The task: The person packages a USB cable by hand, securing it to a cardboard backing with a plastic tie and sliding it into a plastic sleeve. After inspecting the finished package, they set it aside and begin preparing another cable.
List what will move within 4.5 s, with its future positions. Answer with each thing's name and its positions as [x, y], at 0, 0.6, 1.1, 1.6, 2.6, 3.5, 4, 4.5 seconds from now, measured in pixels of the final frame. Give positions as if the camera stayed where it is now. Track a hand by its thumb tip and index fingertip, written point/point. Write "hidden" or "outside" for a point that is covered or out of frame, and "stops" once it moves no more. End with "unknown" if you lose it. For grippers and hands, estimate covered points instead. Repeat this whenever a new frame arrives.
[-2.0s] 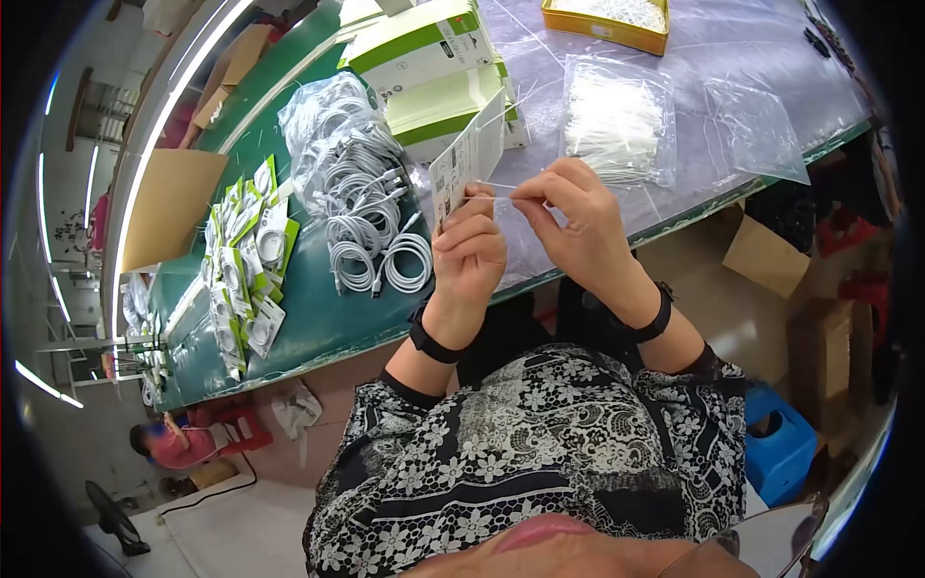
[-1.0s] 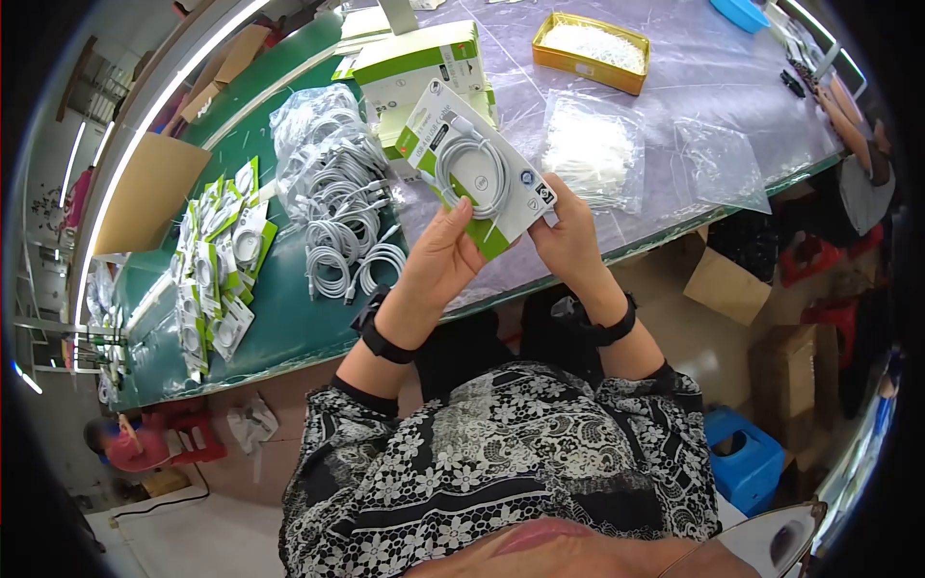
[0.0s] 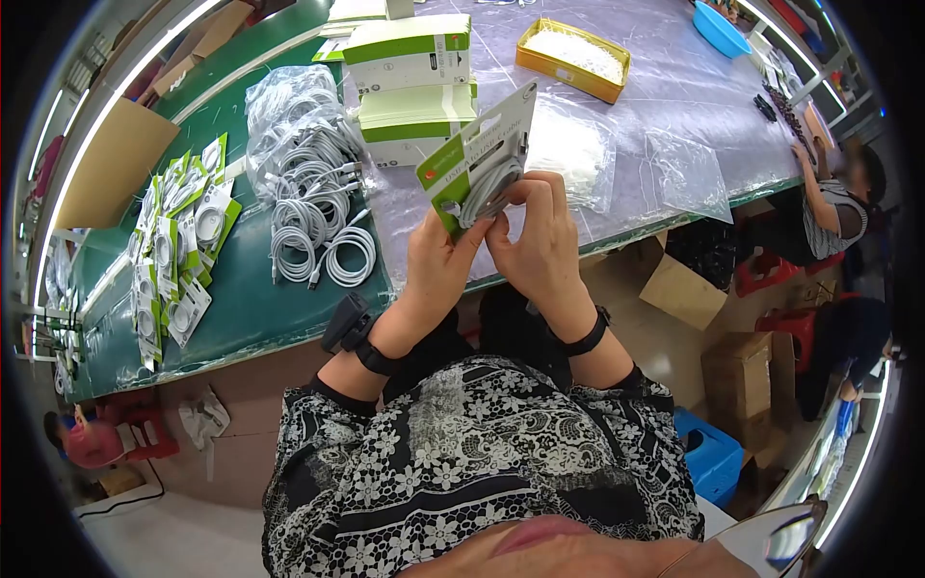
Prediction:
green and white card with coiled USB cable: [477, 162] [435, 158] [446, 171] [554, 288] [576, 299] [451, 121] [478, 143] [474, 145]
white plastic tie: hidden hidden hidden [466, 235] [492, 243] [480, 190] [475, 191] [468, 203]
left hand: [482, 221]/[473, 197] [457, 204]/[453, 176] [476, 226]/[466, 196] [509, 259]/[509, 229] [514, 260]/[526, 230] [462, 201]/[450, 171] [469, 210]/[452, 188] [467, 214]/[450, 195]
right hand: [508, 213]/[514, 188] [497, 230]/[491, 223] [497, 242]/[495, 233] [578, 273]/[533, 229] [530, 274]/[525, 242] [501, 200]/[494, 184] [496, 203]/[488, 187] [487, 211]/[478, 198]

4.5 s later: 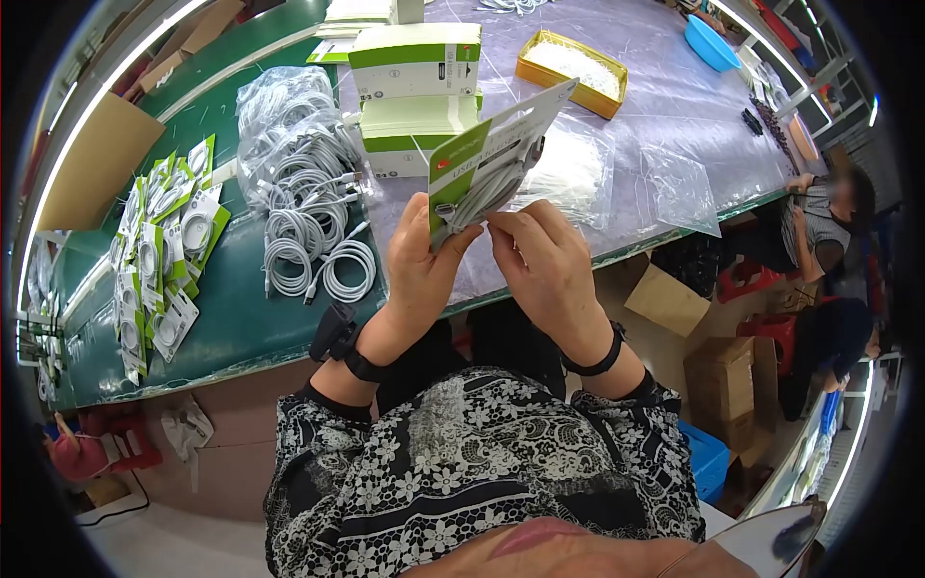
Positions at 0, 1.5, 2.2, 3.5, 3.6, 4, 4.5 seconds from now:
green and white card with coiled USB cable: [488, 162] [464, 173] [439, 178] [288, 230] [243, 246] [214, 236] [168, 210]
left hand: [478, 230]/[462, 211] [467, 227]/[461, 190] [420, 206]/[429, 188] [256, 250]/[279, 230] [240, 256]/[258, 240] [229, 246]/[239, 243] [241, 227]/[232, 209]
right hand: [500, 230]/[494, 217] [486, 239]/[484, 207] [470, 220]/[457, 199] [309, 224]/[303, 220] [337, 222]/[335, 217] [418, 250]/[416, 248] [422, 245]/[417, 243]

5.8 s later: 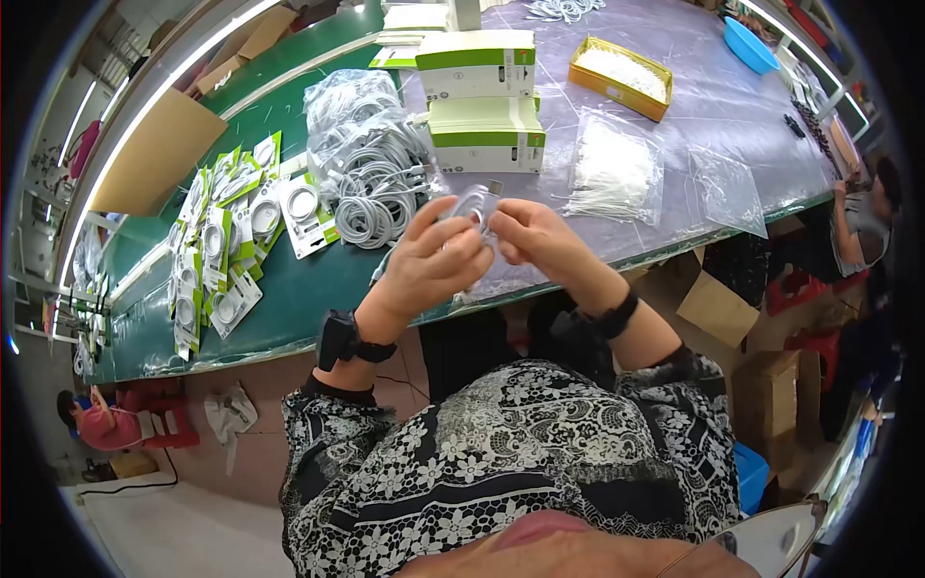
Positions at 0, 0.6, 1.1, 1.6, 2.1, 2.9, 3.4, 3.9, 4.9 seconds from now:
coiled white USB cable: [471, 224] [478, 189] [486, 171] [479, 167] [483, 172] [479, 188] [482, 191] [486, 202] [491, 206]
left hand: [463, 250]/[481, 250] [489, 231]/[488, 209] [471, 205]/[488, 194] [456, 200]/[476, 187] [459, 206]/[479, 190] [464, 224]/[480, 211] [461, 220]/[483, 210] [458, 229]/[483, 215] [438, 213]/[479, 204]
right hand: [492, 216]/[482, 214] [525, 197]/[501, 187] [534, 194]/[528, 182] [535, 188]/[531, 182] [527, 177]/[522, 168] [519, 193]/[523, 185] [517, 191]/[528, 192] [527, 191]/[532, 197] [551, 193]/[536, 188]

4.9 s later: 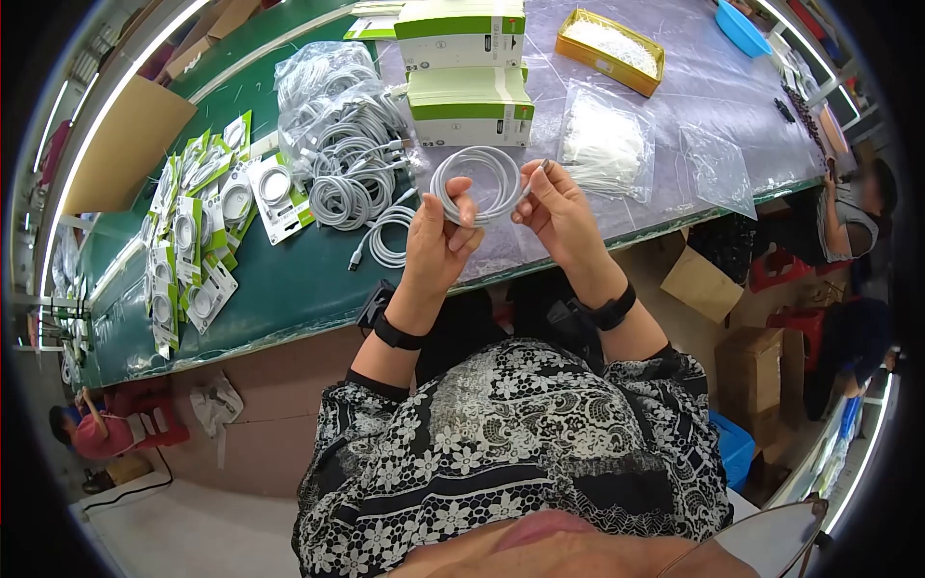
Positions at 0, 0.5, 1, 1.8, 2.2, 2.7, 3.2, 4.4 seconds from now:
coiled white USB cable: [478, 185] [479, 186] [482, 190] [492, 198] [507, 191] [501, 200] [506, 200] [549, 123]
left hand: [420, 193]/[465, 182] [428, 201]/[468, 189] [434, 204]/[476, 201] [458, 200]/[492, 199] [454, 203]/[485, 190] [453, 213]/[485, 206] [425, 202]/[449, 207] [423, 119]/[394, 104]
right hand: [544, 170]/[528, 165] [543, 167]/[531, 157] [545, 176]/[528, 174] [511, 195]/[496, 191] [549, 178]/[523, 182] [539, 197]/[517, 200] [547, 200]/[523, 208] [558, 141]/[547, 134]

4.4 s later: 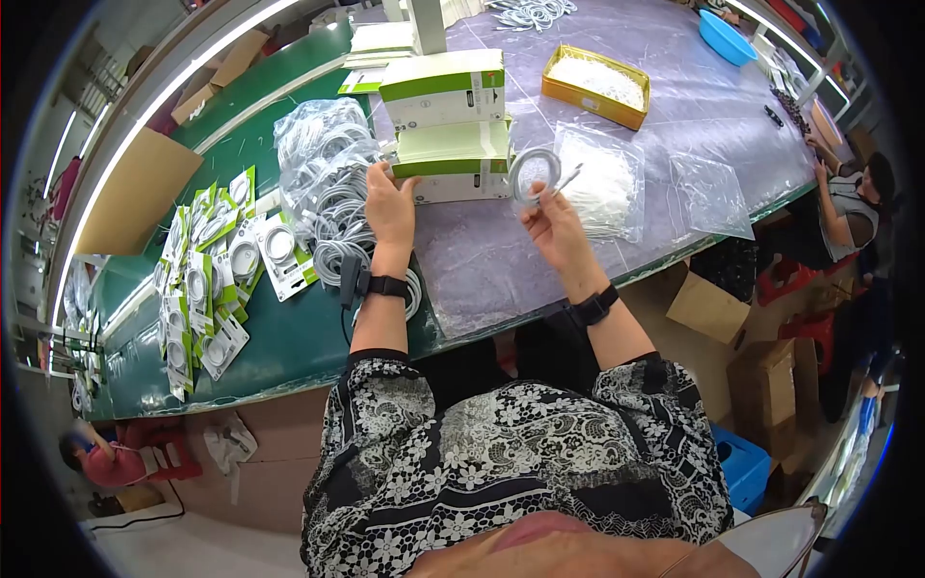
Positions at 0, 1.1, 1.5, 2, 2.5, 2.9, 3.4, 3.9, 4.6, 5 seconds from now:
coiled white USB cable: [535, 176] [472, 207] [466, 212] [492, 225] [482, 231] [484, 234] [452, 221] [454, 199] [491, 168] [511, 175]
green and white backing card: [451, 149] [464, 212] [469, 222] [481, 235] [478, 243] [478, 245] [470, 230] [467, 207] [526, 176] [545, 185]
white plastic tie: hidden hidden hidden hidden hidden hidden [576, 231] [561, 227] [532, 235] hidden
left hand: [415, 179]/[387, 166] [483, 233]/[473, 217] [463, 226]/[458, 215] [485, 254]/[481, 233] [489, 268]/[484, 238] [485, 273]/[485, 242] [468, 261]/[467, 231] [465, 244]/[449, 214] [504, 224]/[502, 173] [521, 234]/[518, 183]
right hand: [544, 194]/[533, 188] [495, 229]/[485, 224] [534, 242]/[546, 214] [523, 257]/[512, 242] [508, 267]/[501, 257] [510, 271]/[503, 259] [589, 231]/[593, 226] [575, 232]/[575, 230] [547, 242]/[552, 237] [542, 240]/[550, 221]

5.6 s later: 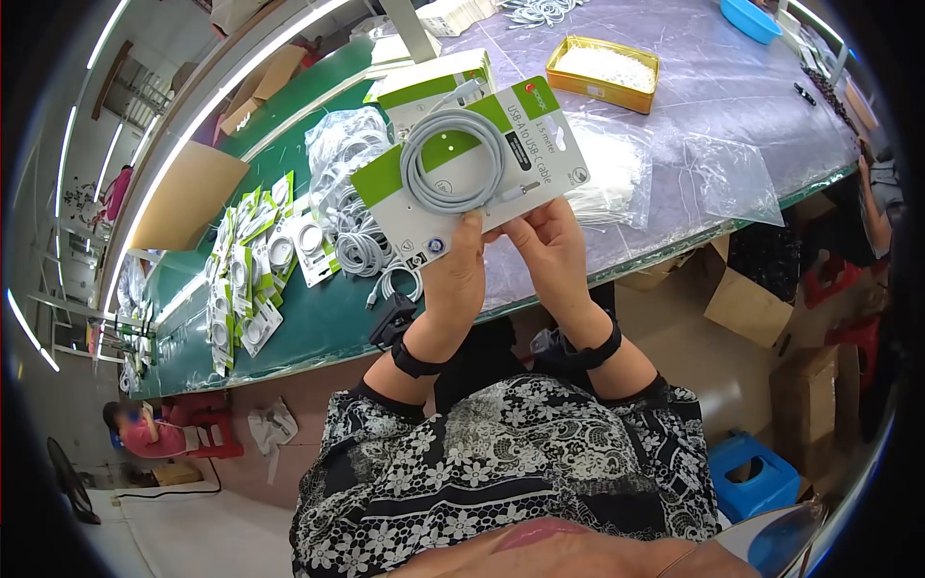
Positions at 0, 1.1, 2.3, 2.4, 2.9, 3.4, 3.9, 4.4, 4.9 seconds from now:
coiled white USB cable: [452, 162] [511, 201] [468, 196] [466, 202] [473, 206] [509, 238] [545, 272] [479, 253] [482, 240]
green and white backing card: [471, 169] [482, 196] [457, 185] [457, 189] [463, 197] [521, 265] [486, 259] [459, 212] [472, 214]
white plastic tie: hidden [506, 233] [479, 234] [480, 241] [488, 240] hidden hidden hidden [507, 244]
left hand: [475, 215]/[453, 179] [482, 213]/[471, 194] [473, 239]/[459, 211] [473, 240]/[459, 211] [479, 249]/[473, 225] [482, 286]/[478, 264] [472, 279]/[455, 254] [469, 254]/[459, 234] [474, 259]/[474, 239]
right hand: [502, 220]/[507, 190] [508, 225]/[511, 224] [494, 226]/[488, 226] [493, 229]/[490, 225] [502, 235]/[503, 231] [512, 280]/[520, 249] [522, 256]/[513, 237] [504, 238]/[502, 214] [513, 241]/[506, 242]

